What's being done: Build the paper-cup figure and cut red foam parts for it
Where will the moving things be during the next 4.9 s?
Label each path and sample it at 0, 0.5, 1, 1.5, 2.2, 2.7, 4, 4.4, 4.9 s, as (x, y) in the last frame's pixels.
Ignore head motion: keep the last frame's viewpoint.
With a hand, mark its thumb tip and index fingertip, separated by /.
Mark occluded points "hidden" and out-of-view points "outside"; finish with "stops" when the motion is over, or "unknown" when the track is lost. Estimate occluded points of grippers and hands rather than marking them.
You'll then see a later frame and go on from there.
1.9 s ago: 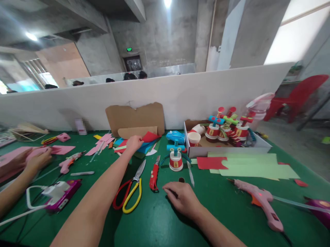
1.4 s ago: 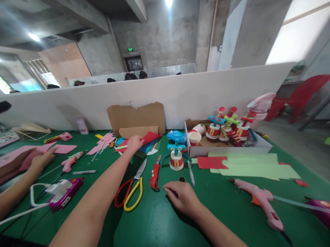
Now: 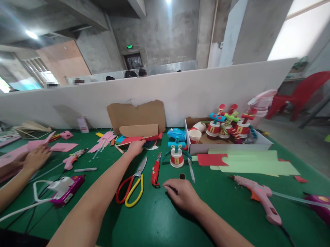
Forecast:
large red foam sheet: (139, 140) (142, 138) (138, 142) (139, 142) (139, 147) (139, 147) (140, 142) stops
small rounded cardboard piece: hidden hidden hidden hidden (145, 165) (146, 209) hidden hidden hidden
left hand: (141, 148)/(146, 143) (140, 139)/(137, 137) (148, 150)/(151, 149) (150, 143)/(152, 142) (142, 160)/(136, 161) (148, 199)/(141, 199) (143, 144)/(143, 144) (138, 154)/(143, 150) (146, 150)/(146, 147)
right hand: (166, 187)/(161, 189) (166, 188)/(161, 190) (165, 188)/(162, 191) (165, 189)/(161, 193) (166, 186)/(162, 188) (169, 182)/(165, 183) (166, 186)/(162, 189) (165, 188)/(160, 192) (164, 190)/(160, 193)

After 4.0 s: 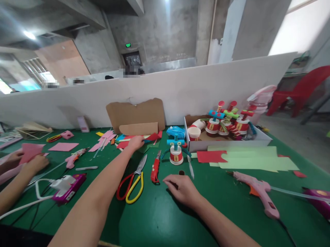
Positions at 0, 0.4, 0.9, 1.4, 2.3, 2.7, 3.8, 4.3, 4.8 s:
left hand: (143, 142)/(143, 142) (139, 153)/(143, 148) (146, 148)/(146, 145) (148, 143)/(149, 140) (146, 142)/(143, 142) (146, 140)/(142, 142) (143, 141)/(145, 138) (146, 146)/(150, 148) (150, 145)/(151, 144)
right hand: (166, 182)/(162, 185) (165, 185)/(160, 188) (164, 186)/(160, 190) (165, 185)/(161, 188) (165, 186)/(161, 189) (165, 187)/(161, 190) (164, 190)/(161, 193) stops

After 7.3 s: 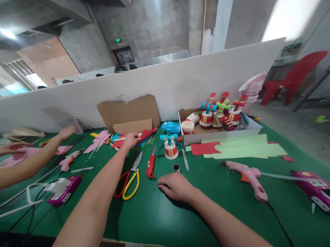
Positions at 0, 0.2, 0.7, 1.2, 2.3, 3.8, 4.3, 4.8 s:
large red foam sheet: (137, 137) (137, 135) (136, 139) (136, 139) (138, 137) hidden (130, 136) (113, 131)
large torn cardboard sheet: (129, 113) (129, 113) (129, 113) (129, 113) (129, 113) (129, 113) (129, 113) (131, 123)

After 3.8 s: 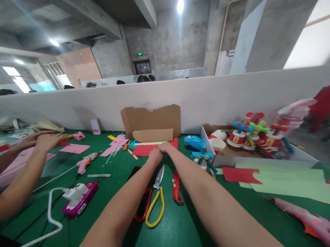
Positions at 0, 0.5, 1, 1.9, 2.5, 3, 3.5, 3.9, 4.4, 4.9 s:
large red foam sheet: hidden (152, 147) (137, 140) (144, 155) (124, 163) (127, 168) (128, 166) (129, 166) (128, 169) (128, 174)
large torn cardboard sheet: (152, 121) (152, 121) (151, 132) (152, 118) (150, 110) (150, 109) (154, 123) (159, 123) (157, 125) (157, 125)

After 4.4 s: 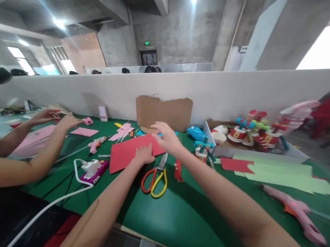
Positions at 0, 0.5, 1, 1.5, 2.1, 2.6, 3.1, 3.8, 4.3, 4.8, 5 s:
large red foam sheet: (135, 152) (138, 152) (224, 242) outside outside outside (216, 246) (214, 232) stops
red utility knife: (178, 169) (178, 169) (178, 169) (178, 169) (178, 169) (182, 162) (181, 158) (185, 153) stops
small dark paper roll: (207, 179) (207, 179) (207, 179) (207, 179) (207, 175) (215, 177) stops
left hand: (153, 157)/(152, 146) (152, 153)/(156, 143) outside (196, 221)/(199, 213) (210, 178)/(212, 177) (197, 181)/(196, 179) (178, 171)/(178, 171) (166, 203)/(173, 197) (156, 179)/(161, 174) (167, 186)/(169, 178) (167, 188)/(170, 183)
right hand: (153, 133)/(150, 127) outside outside/(266, 240) outside outside outside outside outside outside/(262, 238) (229, 182)/(225, 182) (217, 169)/(219, 172)

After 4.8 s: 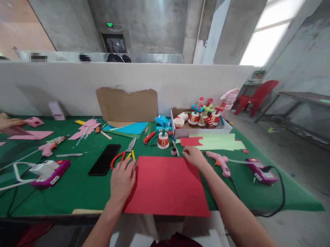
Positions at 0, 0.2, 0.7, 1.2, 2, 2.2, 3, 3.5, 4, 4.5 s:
white pen: (176, 148) (176, 148) (182, 148) (195, 130) hidden hidden hidden hidden hidden hidden
small dark paper roll: (174, 152) (174, 152) (174, 152) (174, 152) (174, 152) (174, 152) (174, 152) (174, 151) (178, 145) (178, 147)
left hand: (133, 166)/(136, 160) (134, 167)/(138, 164) (135, 169)/(139, 166) (136, 170)/(141, 168) (136, 171)/(141, 169) (137, 171)/(141, 169) (155, 189)/(159, 181) (159, 212)/(169, 187) (159, 212)/(169, 187) (165, 205)/(166, 185)
right hand: (184, 153)/(183, 154) (178, 146)/(180, 148) (182, 146)/(182, 150) (194, 133)/(194, 131) (221, 147)/(218, 146) (218, 147)/(214, 146) (172, 215)/(169, 193) (176, 156)/(171, 148) (178, 150)/(175, 146) (163, 223)/(161, 185)

